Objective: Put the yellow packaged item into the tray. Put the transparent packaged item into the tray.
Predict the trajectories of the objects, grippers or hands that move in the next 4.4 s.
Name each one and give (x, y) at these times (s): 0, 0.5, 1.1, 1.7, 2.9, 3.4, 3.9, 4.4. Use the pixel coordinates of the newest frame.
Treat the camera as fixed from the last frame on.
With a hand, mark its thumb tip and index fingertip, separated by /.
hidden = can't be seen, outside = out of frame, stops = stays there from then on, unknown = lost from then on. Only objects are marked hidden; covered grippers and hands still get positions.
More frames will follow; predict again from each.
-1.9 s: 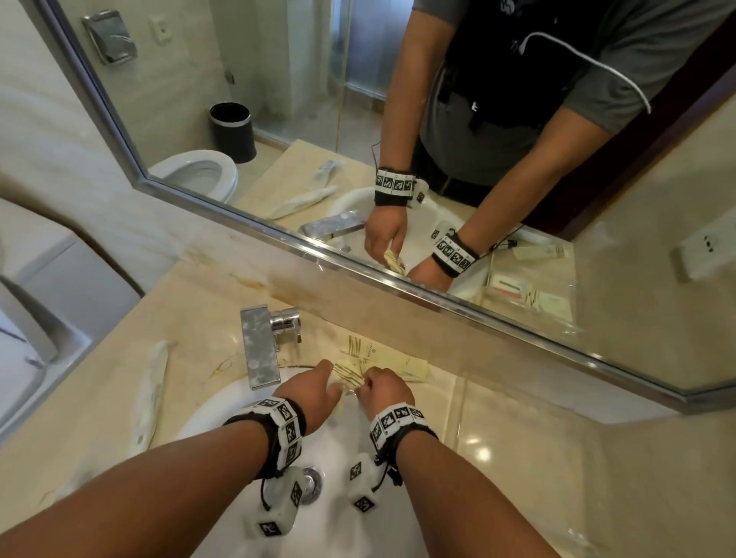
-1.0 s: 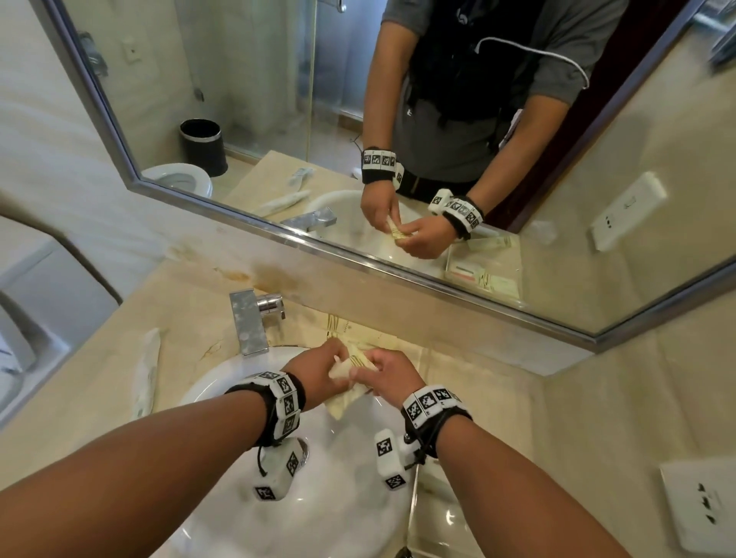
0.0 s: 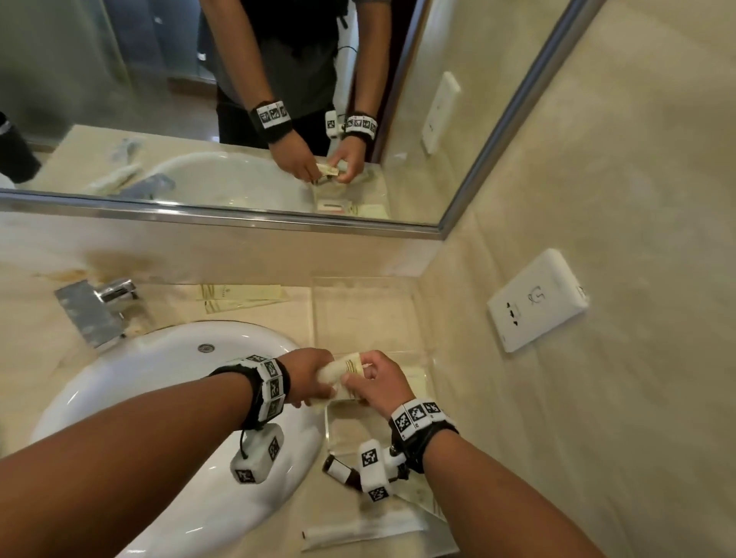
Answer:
small yellow packet: (343, 373) (409, 372) (403, 373) (405, 375) hidden (393, 383) stops
left hand: (334, 393)/(335, 377) (378, 379)/(382, 363) (376, 408)/(397, 392) (368, 413)/(394, 395) (232, 349)/(239, 336) (50, 415)/(46, 436) outside outside
right hand: (343, 377)/(352, 365) (429, 375)/(421, 371) (411, 375)/(413, 376) (400, 401)/(404, 416) (340, 388)/(349, 396) (282, 456)/(286, 466) (183, 486)/(181, 494) (134, 486)/(137, 480)

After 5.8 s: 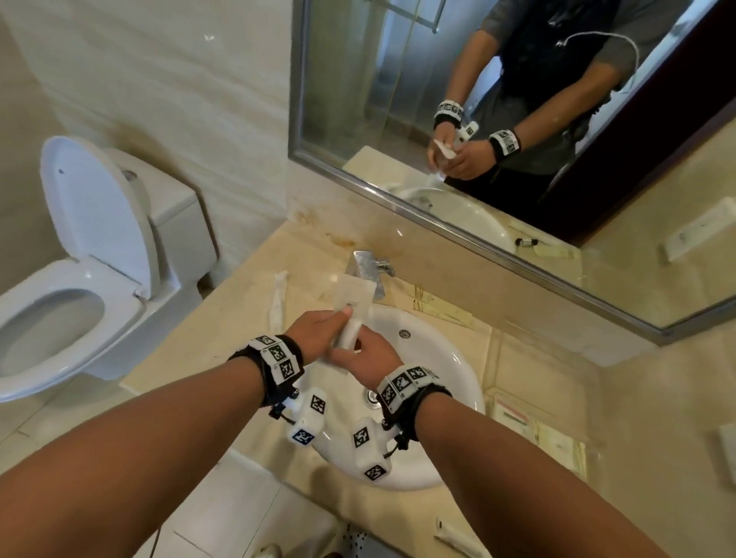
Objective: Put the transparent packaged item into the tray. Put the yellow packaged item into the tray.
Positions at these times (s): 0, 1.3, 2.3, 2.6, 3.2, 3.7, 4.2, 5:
transparent razor packet: (352, 311) (640, 455) (653, 456) (655, 457) (680, 484) stops
long yellow packet: (540, 546) (540, 546) (540, 546) (540, 546) (540, 546) (521, 526) (526, 513) (458, 332)
left hand: (349, 306)/(349, 333) (557, 436)/(553, 420) (524, 465)/(551, 456) (527, 459)/(540, 446) (515, 422)/(519, 408) (511, 433)/(514, 419) (507, 424)/(510, 412) (449, 337)/(446, 314)
right hand: (329, 350)/(333, 339) (584, 463)/(591, 457) (568, 485)/(577, 460) (569, 483)/(575, 459) (569, 497)/(559, 486) (537, 547)/(542, 534) (543, 526)/(540, 512) (479, 342)/(467, 336)

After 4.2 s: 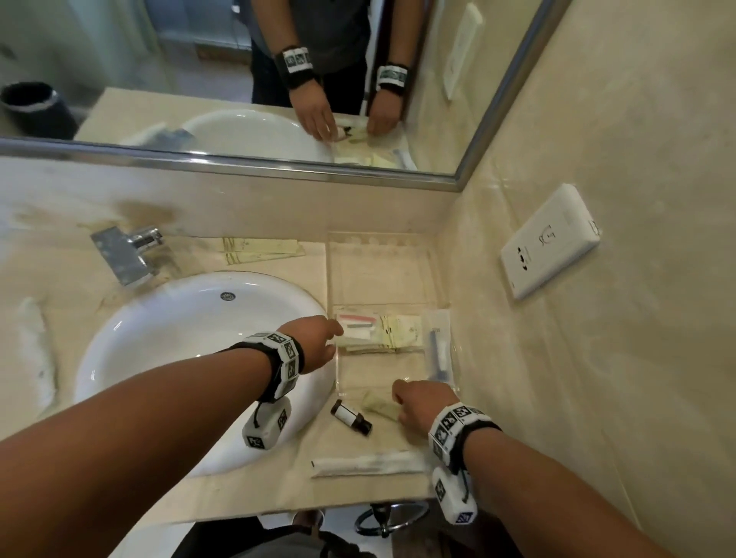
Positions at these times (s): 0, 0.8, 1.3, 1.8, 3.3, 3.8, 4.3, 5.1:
long yellow packet: (385, 407) (265, 272) (243, 247) (245, 256) (303, 273) (361, 333) (365, 350) hidden
bunch of long yellow packets: (262, 250) (262, 250) (246, 242) (251, 254) (306, 281) (362, 339) (364, 374) (369, 372)
left hand: (334, 341)/(341, 325) (248, 283)/(242, 258) (232, 266)/(225, 258) (235, 272)/(227, 264) (282, 280)/(281, 281) (336, 331)/(332, 336) (337, 351)/(345, 346) (342, 354)/(357, 353)
right hand: (404, 409)/(400, 398) (290, 271)/(281, 269) (259, 246)/(256, 243) (276, 264)/(272, 252) (325, 278)/(319, 271) (384, 336)/(375, 327) (395, 368)/(381, 358) (397, 360)/(385, 362)

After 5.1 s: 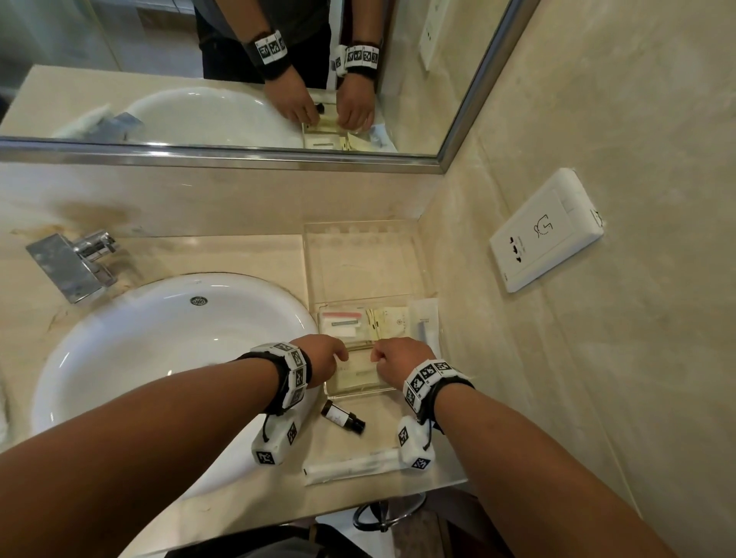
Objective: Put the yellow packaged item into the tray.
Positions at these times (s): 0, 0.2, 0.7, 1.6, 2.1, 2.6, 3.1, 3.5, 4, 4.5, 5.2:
small black bottle: (343, 416) (343, 416) (343, 416) (343, 416) (343, 416) (343, 416) (343, 416) (343, 416) (343, 416) (343, 416) (335, 432)
left hand: (329, 357)/(345, 354) (331, 360)/(345, 355) (335, 376)/(342, 360) (336, 386)/(345, 356) (331, 360)/(338, 341) (337, 363)/(343, 352) (336, 369)/(353, 355) (331, 376)/(354, 352) (330, 380)/(338, 365) (342, 372)/(355, 352) (324, 358)/(335, 346)
right hand: (387, 359)/(374, 360) (385, 359)/(375, 359) (383, 364)/(372, 360) (386, 372)/(373, 370) (377, 350)/(365, 351) (377, 351)/(372, 346) (377, 358)/(369, 345) (394, 354)/(386, 342) (389, 367)/(383, 356) (373, 370)/(369, 359) (344, 433)/(354, 427)

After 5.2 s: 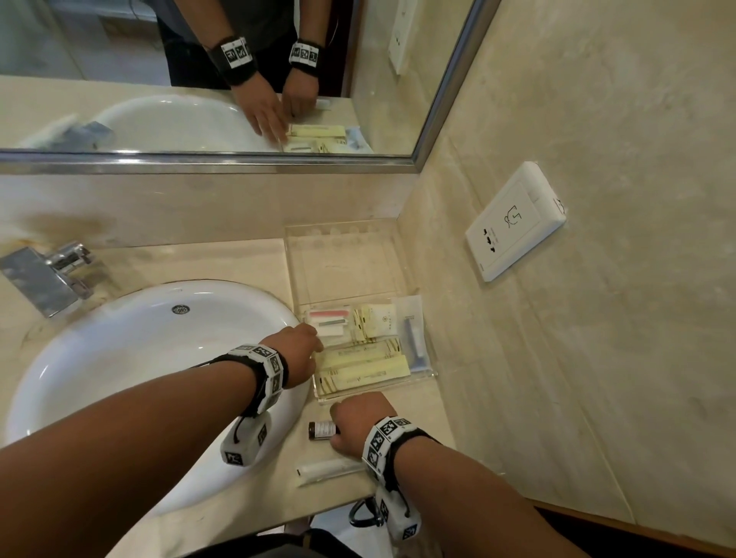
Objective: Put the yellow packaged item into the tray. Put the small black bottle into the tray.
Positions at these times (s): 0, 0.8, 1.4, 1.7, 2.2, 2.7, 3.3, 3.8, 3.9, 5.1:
small black bottle: (327, 430) (341, 355) (329, 355) stops
long white packet: (343, 467) (343, 467) (343, 467) (343, 467) (343, 467) (343, 467) (350, 466) (342, 427) (339, 414) (364, 375)
left hand: (311, 357)/(322, 346) (313, 359)/(322, 338) (313, 357)/(323, 337) (314, 360)/(327, 341) (309, 356)/(322, 333) (292, 351)/(300, 327) (296, 424)/(308, 394) (305, 422)/(306, 402) (310, 425)/(307, 404) (330, 389)/(334, 391)
right hand: (335, 431)/(345, 423) (349, 357)/(357, 349) (335, 360)/(339, 346) (337, 356)/(339, 341) (344, 356)/(346, 343) (346, 365)/(348, 362) (378, 474)/(367, 454) (363, 425)/(361, 413) (365, 410)/(360, 399) (388, 374)/(378, 361)

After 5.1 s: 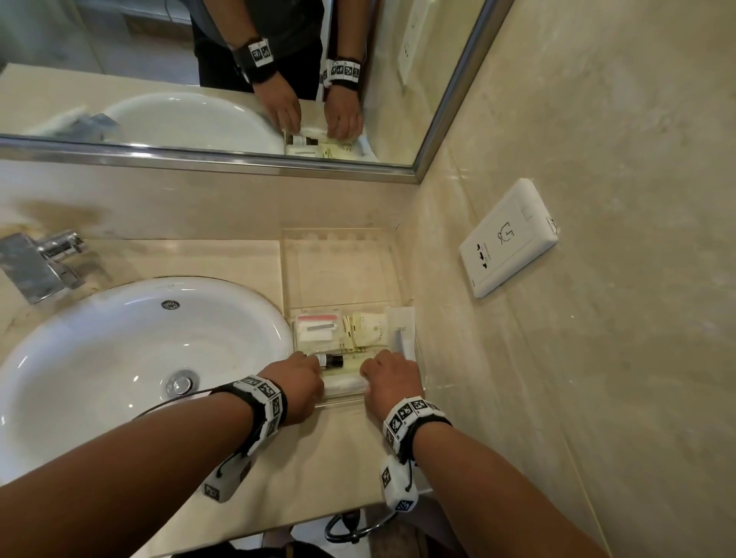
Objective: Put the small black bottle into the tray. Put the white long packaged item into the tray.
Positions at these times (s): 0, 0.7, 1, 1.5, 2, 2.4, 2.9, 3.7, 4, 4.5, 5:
long white packet: (348, 384) (350, 384) (325, 396) stops
long white packet: outside outside outside outside outside outside outside (86, 358) (192, 355) (311, 371) (358, 332)
left hand: (313, 396)/(317, 399) (312, 396)/(317, 394) (278, 361)/(288, 353) (108, 371)/(124, 359) outside outside outside outside/(21, 354) (131, 363)/(125, 369) (274, 368)/(259, 379) (335, 337)/(324, 305)
right hand: (374, 385)/(365, 370) (389, 381)/(378, 367) (349, 347)/(338, 334) (185, 338)/(175, 329) outside outside outside (106, 372)/(112, 363) (217, 358)/(222, 344) (340, 373)/(345, 368) (355, 333)/(358, 359)

